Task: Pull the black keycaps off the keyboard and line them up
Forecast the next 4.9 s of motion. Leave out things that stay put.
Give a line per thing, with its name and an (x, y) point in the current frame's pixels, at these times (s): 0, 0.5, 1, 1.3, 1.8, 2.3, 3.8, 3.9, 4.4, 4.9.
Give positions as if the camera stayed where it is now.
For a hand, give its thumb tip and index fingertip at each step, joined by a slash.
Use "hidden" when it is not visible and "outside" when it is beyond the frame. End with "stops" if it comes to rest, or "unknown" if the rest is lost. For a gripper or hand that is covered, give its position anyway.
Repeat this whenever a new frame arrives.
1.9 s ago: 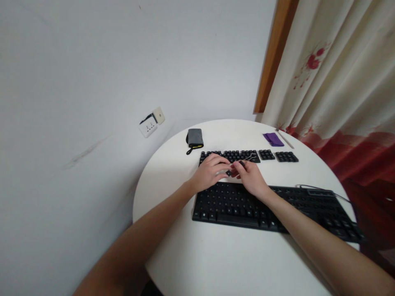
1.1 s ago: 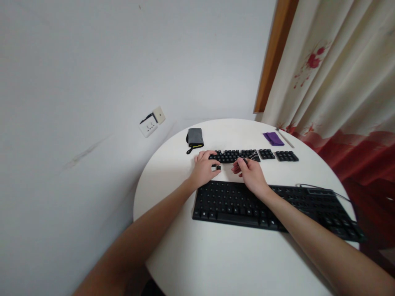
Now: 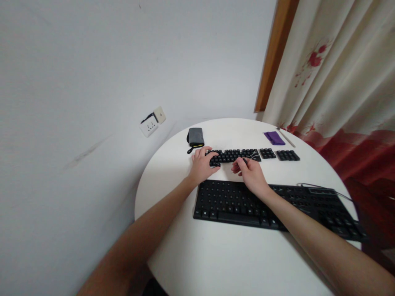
wire keycap puller: (244, 160) (244, 161) (243, 162) (233, 181) (232, 198) (230, 186) (243, 163) (244, 164) (246, 161) (248, 159)
black keycap: hidden hidden hidden hidden hidden (228, 207) (232, 172) (232, 172) (232, 171) (217, 163)
left hand: (218, 167)/(218, 156) (217, 166)/(217, 155) (204, 152)/(208, 149) (218, 165)/(224, 166) (226, 177)/(230, 179) (225, 181)/(225, 185) (232, 174)/(232, 172) (232, 174)/(233, 172) (233, 174)/(234, 172) (228, 166)/(226, 161)
right hand: (237, 157)/(233, 166) (236, 157)/(233, 167) (234, 160)/(232, 169) (227, 185)/(229, 186) (228, 209)/(232, 210) (223, 191)/(233, 197) (234, 161)/(232, 167) (234, 160)/(233, 167) (237, 159)/(235, 167) (240, 156)/(238, 164)

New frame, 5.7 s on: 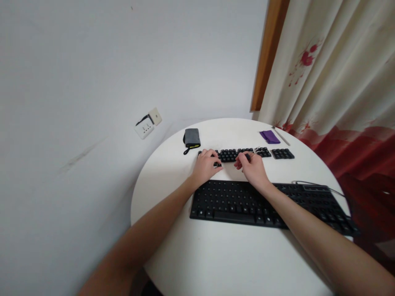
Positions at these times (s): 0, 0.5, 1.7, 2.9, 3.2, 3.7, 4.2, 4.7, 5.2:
wire keycap puller: (248, 157) (247, 158) (247, 158) (234, 196) (232, 191) (233, 190) (233, 188) (238, 168) (240, 162)
black keycap: hidden hidden hidden hidden (229, 207) (229, 207) (230, 207) (225, 178) (228, 172)
left hand: (222, 168)/(221, 165) (221, 167)/(220, 164) (219, 166)/(220, 158) (222, 199)/(225, 195) (222, 200)/(224, 196) (222, 200)/(225, 195) (223, 200)/(225, 194) (227, 193)/(229, 183) (230, 178)/(228, 174)
right hand: (239, 154)/(237, 161) (237, 154)/(235, 162) (236, 155)/(235, 162) (231, 209)/(232, 211) (227, 202)/(231, 205) (225, 200)/(234, 206) (224, 195)/(232, 201) (226, 172)/(230, 180) (228, 163)/(229, 169)

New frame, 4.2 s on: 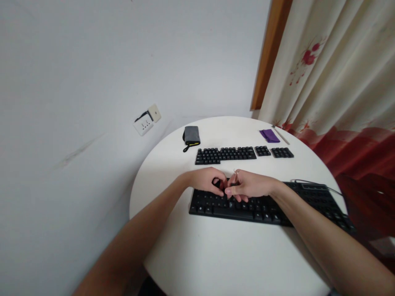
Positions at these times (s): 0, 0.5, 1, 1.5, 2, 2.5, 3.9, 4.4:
wire keycap puller: (233, 186) (238, 166) (240, 160) (242, 158) (242, 158) (249, 153) stops
black keycap: (230, 204) (225, 176) (228, 170) (227, 166) (229, 168) (211, 152) (222, 163) (222, 164)
left hand: (223, 197)/(224, 192) (226, 191)/(228, 180) (230, 176)/(227, 172) (231, 172)/(232, 167) (231, 172)/(233, 170) (219, 153)/(218, 150) (223, 168)/(221, 161) (223, 167)/(222, 158)
right hand: (224, 192)/(231, 199) (226, 170)/(229, 178) (228, 160)/(229, 167) (230, 156)/(231, 166) (229, 156)/(232, 165) (238, 148)/(238, 160) stops

